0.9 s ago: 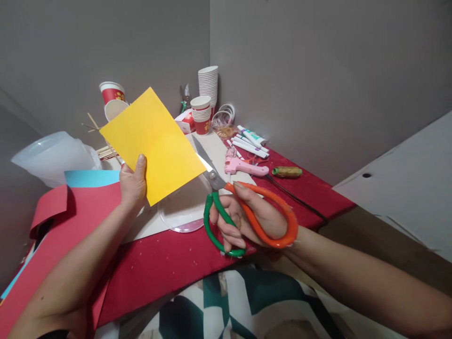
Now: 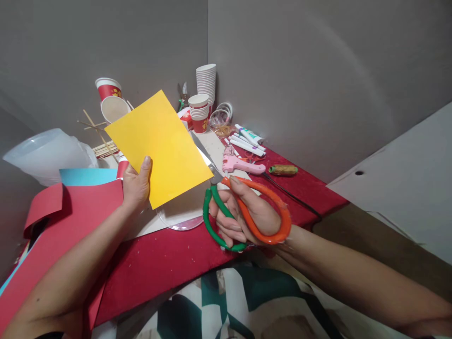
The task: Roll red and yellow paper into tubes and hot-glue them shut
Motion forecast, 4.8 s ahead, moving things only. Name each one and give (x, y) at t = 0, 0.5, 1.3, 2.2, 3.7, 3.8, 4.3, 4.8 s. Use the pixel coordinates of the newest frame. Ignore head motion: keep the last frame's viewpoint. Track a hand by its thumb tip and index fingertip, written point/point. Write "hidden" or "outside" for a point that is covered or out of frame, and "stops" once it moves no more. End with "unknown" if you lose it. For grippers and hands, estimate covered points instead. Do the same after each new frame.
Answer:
scissors with orange and green handles: (227, 194) (228, 190) (229, 180) (236, 175) (231, 172) (230, 169) (229, 166) (220, 145)
plain yellow paper sheet: (158, 149) (161, 151) (164, 153) (166, 156) (171, 160) (175, 163) (179, 166) (183, 167)
left hand: (149, 157)/(148, 150) (151, 158)/(150, 151) (155, 160)/(153, 151) (157, 162)/(155, 154) (164, 165)/(162, 157) (166, 167)/(164, 159) (170, 170)/(168, 165) (172, 172)/(171, 168)
right hand: (228, 175)/(214, 213) (230, 174)/(213, 210) (226, 164)/(214, 205) (236, 157)/(222, 200) (229, 153)/(220, 193) (225, 150)/(224, 190) (226, 148)/(221, 187) unknown

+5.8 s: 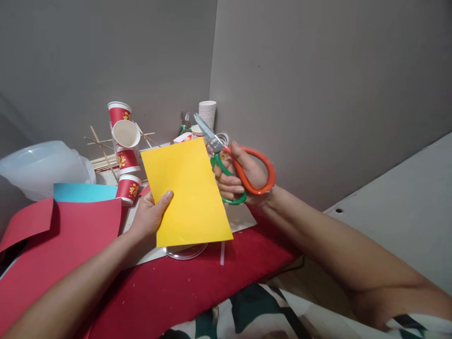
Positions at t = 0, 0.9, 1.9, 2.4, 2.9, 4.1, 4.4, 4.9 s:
scissors with orange and green handles: (227, 155) (215, 162) stops
plain yellow paper sheet: (186, 192) (172, 183) (218, 125) (269, 101) (239, 169) (164, 210) (170, 210) (169, 195)
yellow paper sheet with white streak: hidden hidden (177, 199) (177, 184) (103, 178) (73, 233) stops
left hand: (171, 192)/(171, 187) (161, 184)/(159, 180) (156, 183)/(160, 186) (160, 181)/(157, 176) (80, 178)/(79, 168) (149, 207)/(151, 200) (157, 213)/(163, 205) (162, 216)/(172, 219)
right hand: (231, 137)/(223, 175) (212, 157)/(214, 156) (239, 139)/(245, 140) (283, 122)/(287, 133) (245, 165)/(241, 173) (205, 203)/(192, 185) (196, 210)/(186, 209) (192, 197)/(192, 198)

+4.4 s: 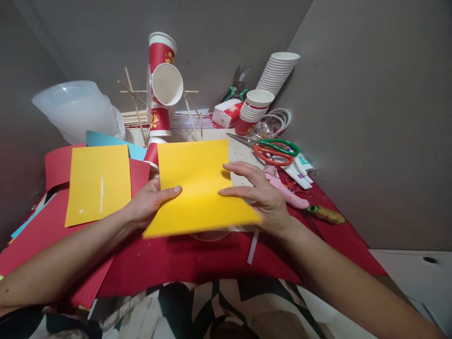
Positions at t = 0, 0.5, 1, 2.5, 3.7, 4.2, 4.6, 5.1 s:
plain yellow paper sheet: (198, 188) (201, 172) (202, 170) (209, 178) (214, 195) (213, 201) (209, 211) (212, 226)
left hand: (184, 189)/(189, 180) (190, 194)/(198, 198) unknown
right hand: (228, 197)/(218, 194) (229, 182)/(226, 182) (229, 180)/(227, 181) (219, 198)/(221, 199) (241, 179)/(230, 180) (240, 183)/(234, 196) (228, 194)/(233, 211) (221, 204)/(229, 222)

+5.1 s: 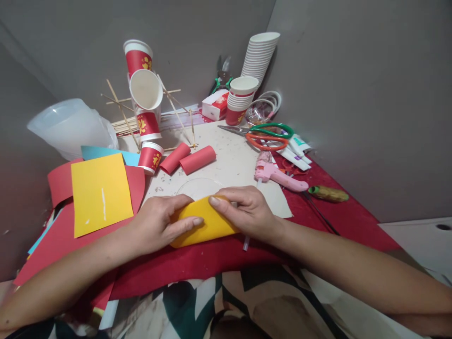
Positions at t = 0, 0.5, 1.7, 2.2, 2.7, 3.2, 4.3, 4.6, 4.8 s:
plain yellow paper sheet: (206, 222) (211, 219) (210, 175) (214, 176) (219, 175) (216, 231) (208, 207) (215, 153) (217, 150)
left hand: (199, 218)/(189, 218) (204, 197)/(187, 212) (195, 164)/(194, 170) (195, 164)/(191, 174) (200, 165)/(199, 169) (216, 184)/(205, 192) (188, 145)/(180, 153) (185, 162)/(185, 156) (195, 181)/(199, 179)
right hand: (211, 200)/(222, 216) (254, 154)/(251, 179) (237, 162)/(236, 186) (269, 142)/(247, 170) (245, 157)/(249, 181) (211, 196)/(230, 204) (237, 197)/(260, 209) (246, 161)/(255, 181) (237, 157)/(247, 177)

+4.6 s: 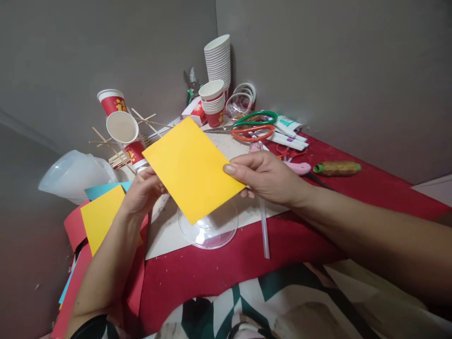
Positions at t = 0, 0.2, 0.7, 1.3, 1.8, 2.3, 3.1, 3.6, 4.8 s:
plain yellow paper sheet: (194, 169) (194, 167) (193, 169) (188, 165) (204, 193) (202, 199) (207, 184) (193, 173) (229, 142)
left hand: (172, 185)/(171, 178) (181, 202)/(187, 198) (193, 190)/(197, 189) (192, 188)/(198, 199) (186, 190)/(191, 186) (185, 192)/(187, 195) (195, 194)/(198, 186) (166, 171)/(159, 164) (190, 189)/(194, 199)
right hand: (219, 174)/(239, 187) (213, 170)/(233, 183) (211, 171)/(221, 187) (212, 172)/(228, 188) (214, 183)/(213, 184) (212, 190)/(214, 187) (221, 162)/(224, 163) (212, 175)/(216, 177) (216, 175)/(230, 195)

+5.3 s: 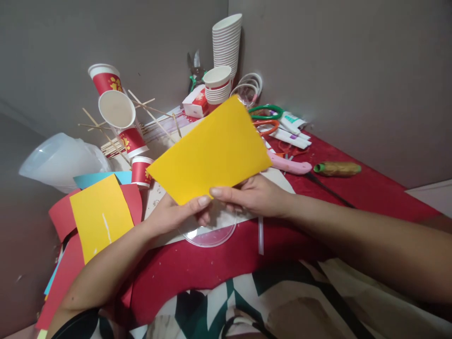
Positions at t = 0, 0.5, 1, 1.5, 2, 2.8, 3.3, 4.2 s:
scissors with orange and green handles: (263, 121) (263, 121) (263, 121) (263, 121) (263, 121) (243, 123) (240, 123) (267, 103)
plain yellow paper sheet: (210, 153) (195, 151) (192, 150) (219, 110) (202, 186) (187, 172) (185, 172) (178, 169)
left hand: (210, 200)/(210, 213) (203, 189)/(200, 207) (201, 186)/(189, 209) (185, 177)/(183, 198) (178, 172)/(192, 175) (187, 176)/(187, 163) (185, 174)/(186, 165) (178, 169)/(179, 164)
right hand: (209, 192)/(227, 207) (218, 162)/(231, 183) (231, 149)/(232, 171) (264, 114)/(257, 137) (222, 165)/(238, 178) (255, 109)/(253, 110) (257, 127)/(249, 126) (252, 133)/(265, 135)

